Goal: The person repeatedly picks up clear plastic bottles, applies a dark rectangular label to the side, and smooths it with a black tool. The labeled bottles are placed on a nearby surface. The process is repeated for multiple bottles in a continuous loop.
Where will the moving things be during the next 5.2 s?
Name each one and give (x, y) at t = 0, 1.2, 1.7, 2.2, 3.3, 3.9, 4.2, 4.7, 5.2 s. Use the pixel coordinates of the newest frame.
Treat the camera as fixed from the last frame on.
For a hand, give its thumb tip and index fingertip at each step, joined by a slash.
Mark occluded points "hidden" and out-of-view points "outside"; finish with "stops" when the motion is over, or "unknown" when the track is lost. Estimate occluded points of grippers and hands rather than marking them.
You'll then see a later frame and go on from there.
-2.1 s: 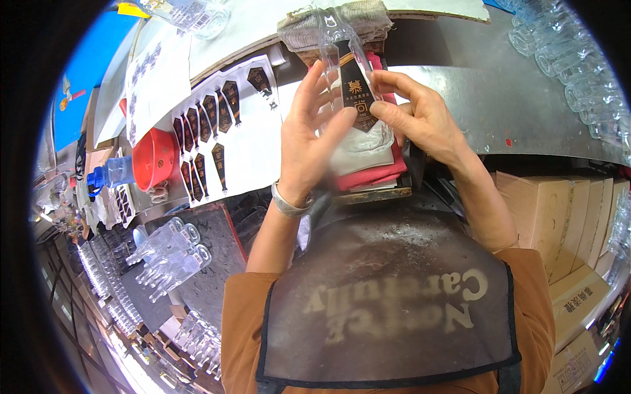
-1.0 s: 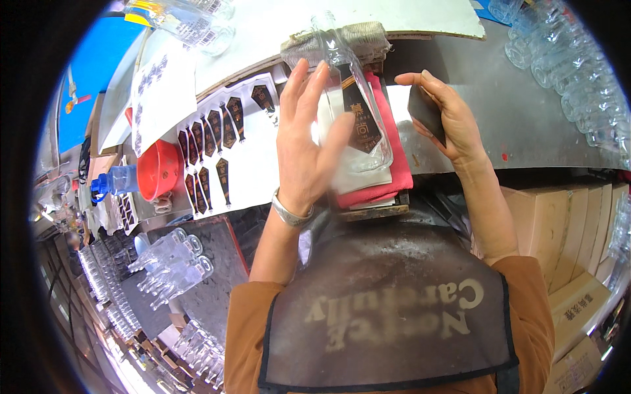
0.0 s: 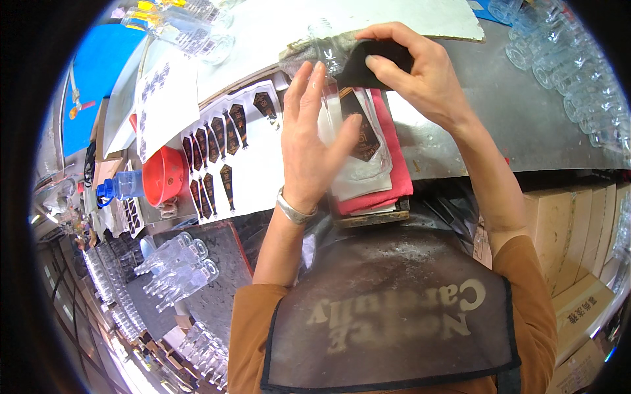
black squeegee card: (373, 63) (346, 141) (350, 199) (368, 127) (403, 107) (395, 120) (395, 122) (398, 125) (368, 35)
black tie-shaped label: (360, 123) (356, 107) (361, 116) (351, 119) (356, 125) (357, 127) (358, 124) stops
left hand: (352, 119)/(322, 68) (368, 182)/(308, 99) (366, 183)/(305, 110) (354, 180)/(307, 112) (331, 60)/(339, 81) (317, 65)/(350, 77) (318, 68)/(350, 82) (323, 70)/(358, 79) (359, 169)/(311, 100)
right hand: (374, 60)/(364, 39) (373, 157)/(354, 149) (359, 175)/(340, 170) (384, 122)/(370, 109) (390, 65)/(377, 79) (341, 64)/(363, 91) (341, 69)/(363, 94) (348, 72)/(360, 95) (368, 45)/(349, 25)

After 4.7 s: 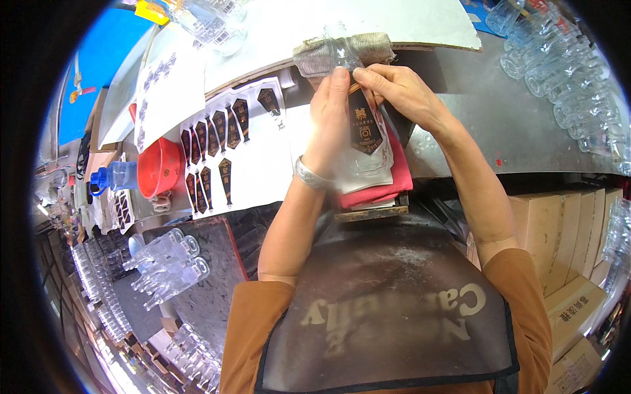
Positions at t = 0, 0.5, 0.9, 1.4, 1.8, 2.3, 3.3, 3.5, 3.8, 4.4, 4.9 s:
black squeegee card: (400, 124) (381, 38) (368, 161) (385, 183) (401, 193) (424, 195) (437, 166) (432, 169) (436, 171) (434, 173) (432, 175)
black tie-shaped label: (363, 120) (367, 119) (366, 106) (363, 121) (359, 121) (360, 116) stops
clear barcode label: hidden hidden hidden hidden hidden hidden (196, 43) (196, 43) (196, 43) (189, 56) (188, 70)
left hand: (333, 68)/(364, 79) (362, 163)/(320, 95) (375, 179)/(318, 107) (370, 178)/(316, 107) (378, 171)/(323, 105) (369, 175)/(332, 118) (208, 72)/(202, 68) (208, 55)/(199, 46) (209, 67)/(200, 60) (207, 66)/(195, 61) (217, 95)/(197, 76)
right hand: (357, 71)/(365, 95) (380, 47)/(365, 27) (376, 153)/(353, 143) (390, 163)/(377, 151) (413, 177)/(399, 167) (402, 150)/(396, 133) (419, 121)/(419, 109) (417, 124)/(416, 110) (423, 127)/(422, 114) (420, 128)/(419, 115) (418, 131)/(418, 117)

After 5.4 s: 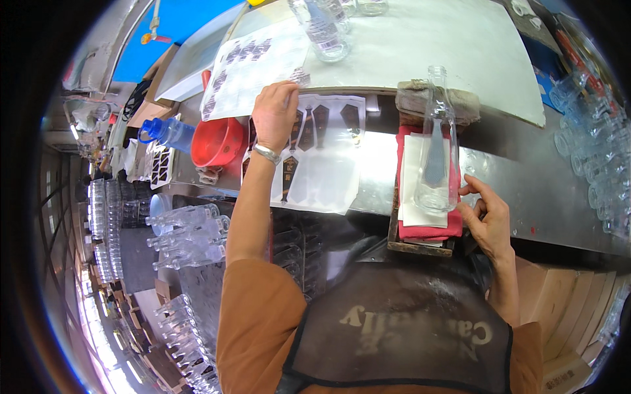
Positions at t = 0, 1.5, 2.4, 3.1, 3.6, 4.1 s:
black squeegee card: (471, 236) (465, 218) (487, 178) (461, 137) (466, 123) (472, 108)
clear barcode label: (299, 77) (444, 166) (448, 167) (446, 167) (448, 157) (447, 164)
left hand: (296, 93)/(294, 85) (431, 170)/(439, 138) (433, 178)/(442, 141) (433, 198)/(423, 129) (446, 213)/(402, 138) (434, 215)/(398, 139)
right hand: (460, 208)/(467, 177) (448, 168)/(449, 151) (501, 160)/(491, 156) (471, 129)/(467, 104) (433, 206)/(425, 196) (460, 147)/(457, 130)

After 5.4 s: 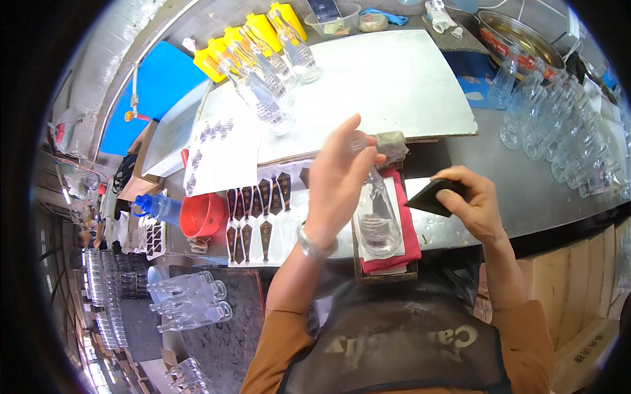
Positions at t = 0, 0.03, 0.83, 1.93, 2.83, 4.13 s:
clear bottle: (374, 205) (369, 199) (286, 55) hidden hidden hidden
black squeegee card: (432, 198) (437, 197) (540, 145) (415, 253) (430, 256) (421, 228)
clear bottle: hidden hidden (542, 125) (369, 183) (380, 186) (377, 191)
black tie-shaped label: (265, 235) (265, 235) (265, 235) (265, 235) (285, 236) (373, 208)
left hand: (367, 138)/(349, 108) (363, 139)/(348, 108) (262, 32)/(248, 28) (368, 204)/(342, 175) (297, 244)/(286, 230) (383, 245)/(377, 235)
right hand: (433, 197)/(425, 183) (444, 195)/(437, 180) (548, 107)/(544, 105) (389, 220)/(389, 191) (419, 217)/(415, 200) (403, 188)/(399, 177)

